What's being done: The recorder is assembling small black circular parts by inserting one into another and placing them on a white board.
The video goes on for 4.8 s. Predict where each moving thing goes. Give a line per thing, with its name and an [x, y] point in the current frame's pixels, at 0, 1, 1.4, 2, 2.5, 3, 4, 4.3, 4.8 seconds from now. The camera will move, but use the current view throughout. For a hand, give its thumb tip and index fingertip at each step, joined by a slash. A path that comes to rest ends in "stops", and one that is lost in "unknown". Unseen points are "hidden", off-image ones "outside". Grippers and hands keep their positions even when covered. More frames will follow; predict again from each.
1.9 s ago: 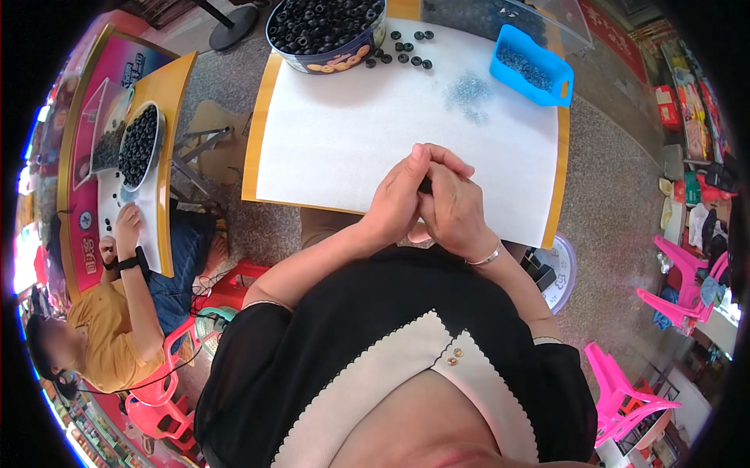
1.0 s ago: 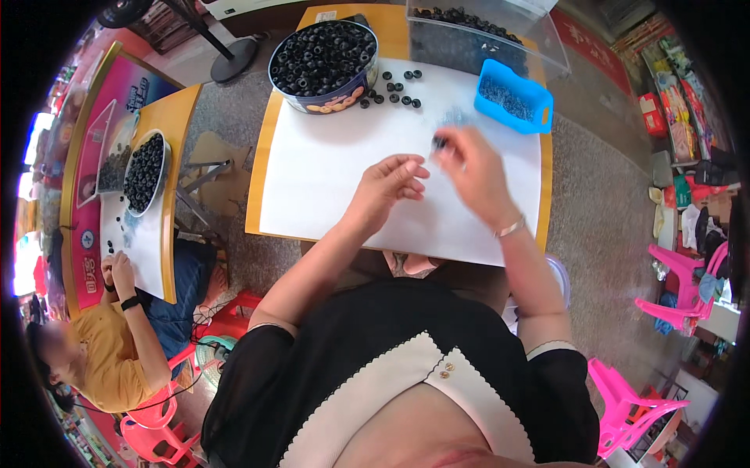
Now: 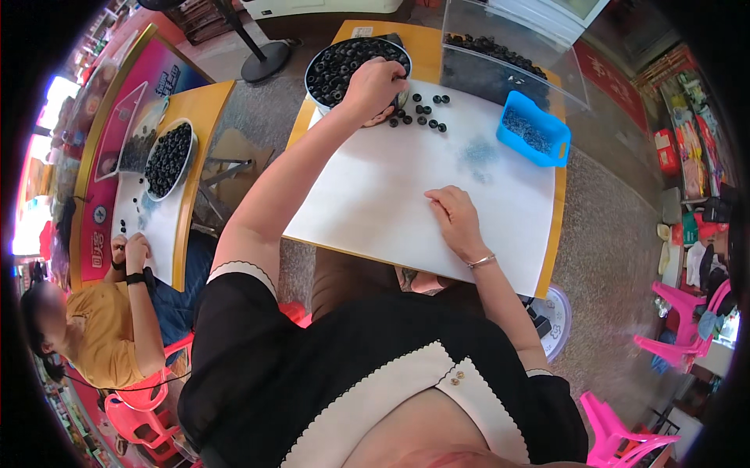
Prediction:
left hand: [402, 82]/[399, 72] [434, 192]/[438, 183] [437, 203]/[442, 200] [427, 195]/[434, 191] [429, 194]/[437, 190] [429, 196]/[436, 192] [432, 193]/[441, 190] [433, 195]/[443, 193] [428, 189]/[438, 186]
right hand: [436, 205]/[431, 197] [445, 202]/[444, 185] [465, 212]/[466, 200] [494, 185]/[498, 180] [456, 196]/[457, 191] [445, 204]/[446, 197] [382, 82]/[380, 80] [367, 83]/[367, 84] [416, 108]/[410, 113]

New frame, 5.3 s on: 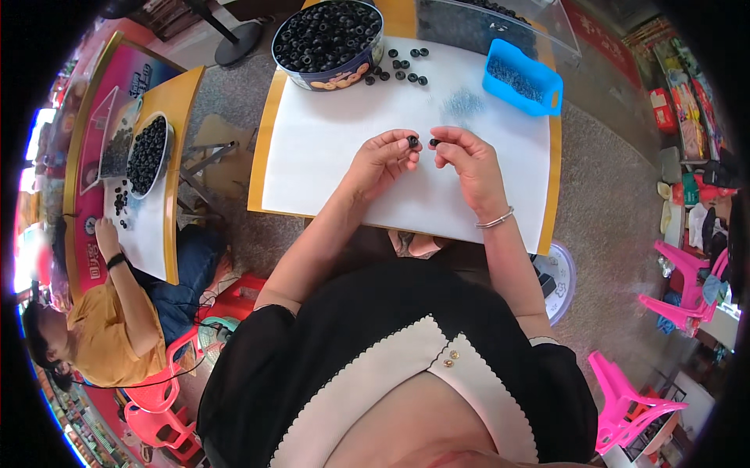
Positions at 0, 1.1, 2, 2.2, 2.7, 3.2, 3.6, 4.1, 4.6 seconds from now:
black ring-shaped part: [412, 142] [420, 152] [427, 167] [429, 170] [426, 168] [424, 169] [426, 158] [425, 153] [426, 162]
small black round insert: [434, 143] [424, 152] [432, 167] [432, 170] [429, 168] [427, 169] [432, 158] [454, 137] [471, 107]
left hand: [405, 141]/[414, 137] [415, 151]/[422, 145] [424, 165]/[426, 147] [426, 168]/[416, 128] [424, 162]/[418, 129] [422, 163]/[423, 135] [418, 154]/[428, 151] [413, 147]/[431, 148] [413, 157]/[431, 155]
right hand: [442, 143]/[434, 137] [432, 154]/[432, 148] [435, 174]/[431, 163] [436, 178]/[426, 164] [429, 178]/[420, 160] [427, 176]/[419, 159] [437, 165]/[437, 153] [464, 144]/[459, 131] [495, 113]/[477, 103]

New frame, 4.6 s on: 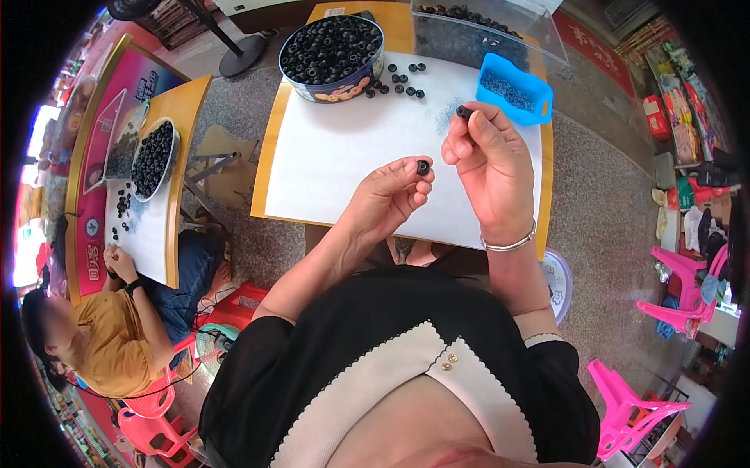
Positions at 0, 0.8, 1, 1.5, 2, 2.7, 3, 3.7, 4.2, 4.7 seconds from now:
small black round insert: [463, 112] [462, 103] [462, 111] [456, 129] [459, 139] [448, 155] [441, 163] [432, 178] stops
left hand: [410, 162]/[428, 162] [409, 166]/[426, 168] [409, 166]/[426, 168] [412, 162]/[426, 162] [408, 159]/[424, 161] [415, 152]/[428, 151] [420, 159]/[432, 157] [423, 173]/[433, 166] stops
right hand: [485, 117]/[468, 109] [486, 104]/[468, 103] [479, 117]/[464, 108] [463, 137]/[463, 122] [463, 147]/[464, 135] [455, 164]/[455, 151] [447, 172]/[447, 160] [441, 186]/[438, 175] stops

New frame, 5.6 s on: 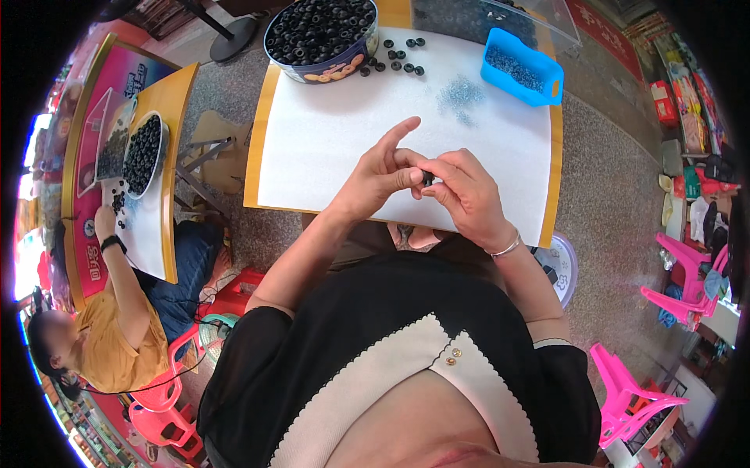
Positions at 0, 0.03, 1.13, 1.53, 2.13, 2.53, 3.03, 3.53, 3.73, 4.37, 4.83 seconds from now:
black ring-shaped part: [427, 178] [427, 179] [432, 166] [442, 138] [456, 94] hidden hidden hidden hidden hidden hidden
small black round insert: [430, 179] [430, 181] [434, 168] [443, 139] [457, 95] hidden hidden hidden hidden hidden hidden
handful of black round parts: hidden hidden hidden hidden hidden hidden hidden hidden hidden [317, 8] [377, 82]
left hand: [424, 174]/[418, 125] [424, 175]/[419, 127] [421, 152]/[433, 159] [419, 141]/[424, 159] [406, 128]/[424, 139] [419, 145]/[424, 147] [361, 94]/[362, 91] [351, 32]/[328, 19] [361, 29]/[339, 19] [341, 5]/[332, 3] [390, 94]/[389, 82]
right hand: [432, 185]/[422, 164] [432, 185]/[423, 164] [431, 174]/[428, 157] [415, 166]/[416, 158] [459, 105]/[449, 85] outside [411, 92]/[407, 85] [418, 143]/[415, 136] stops

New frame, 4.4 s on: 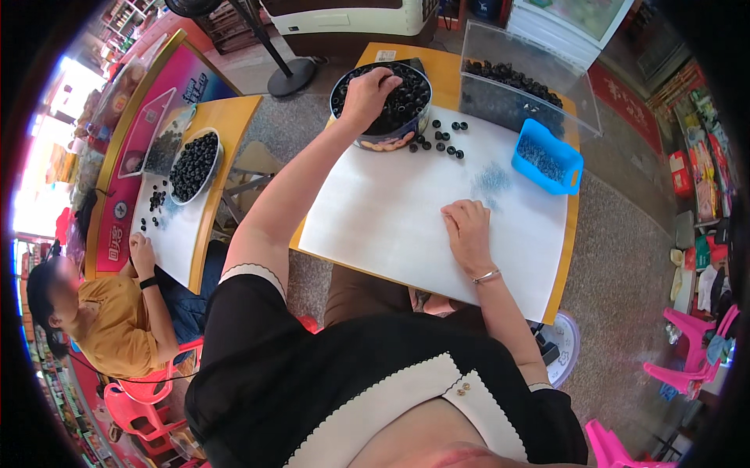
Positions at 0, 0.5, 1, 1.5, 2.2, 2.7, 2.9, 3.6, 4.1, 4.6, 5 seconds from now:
handful of black round parts: [383, 82] [423, 161] [422, 170] [417, 174] [417, 174] [417, 174] [417, 174] [417, 174] [417, 180] [418, 178] [408, 182]
handful of black round parts: hidden hidden hidden hidden hidden [401, 103] [393, 92] [414, 174] [406, 180] [414, 173] [403, 179]
left hand: [402, 81]/[395, 76] [432, 171]/[432, 160] [430, 189]/[434, 164] [387, 115]/[389, 113] [405, 110]/[401, 101] [407, 105]/[399, 99] [406, 93]/[396, 89] [424, 179]/[423, 166] [396, 161]/[407, 159] [430, 214]/[408, 160] [385, 181]/[375, 157]

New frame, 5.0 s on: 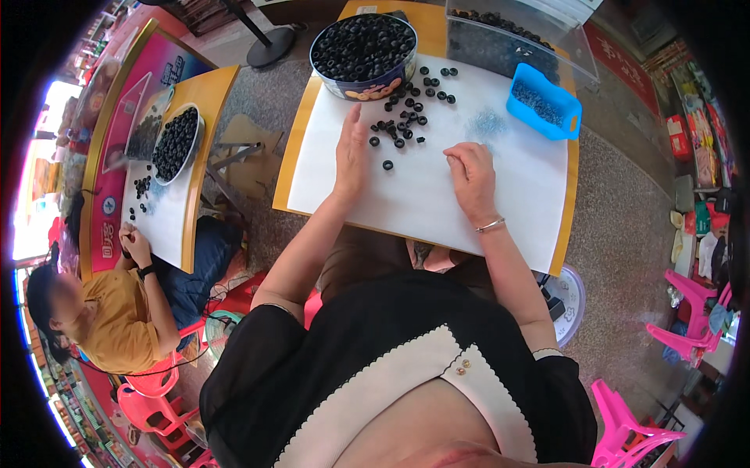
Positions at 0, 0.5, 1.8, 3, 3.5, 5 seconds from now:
black ring-shaped part: [388, 165] [397, 165] [435, 185] [447, 196] [421, 179] [421, 178]
small black round insert: [421, 139] [421, 139] [421, 139] [421, 139] [421, 140] [456, 147]
left hand: [372, 128]/[360, 106] [399, 175]/[394, 159] [430, 185]/[437, 179] [442, 196]/[449, 191] [415, 180]/[425, 173] [413, 179]/[423, 173]
right hand: [452, 159]/[450, 155] [453, 178]/[451, 171] [502, 166]/[504, 164] [455, 202]/[457, 197] [425, 144]/[424, 136] [470, 151]/[461, 148]

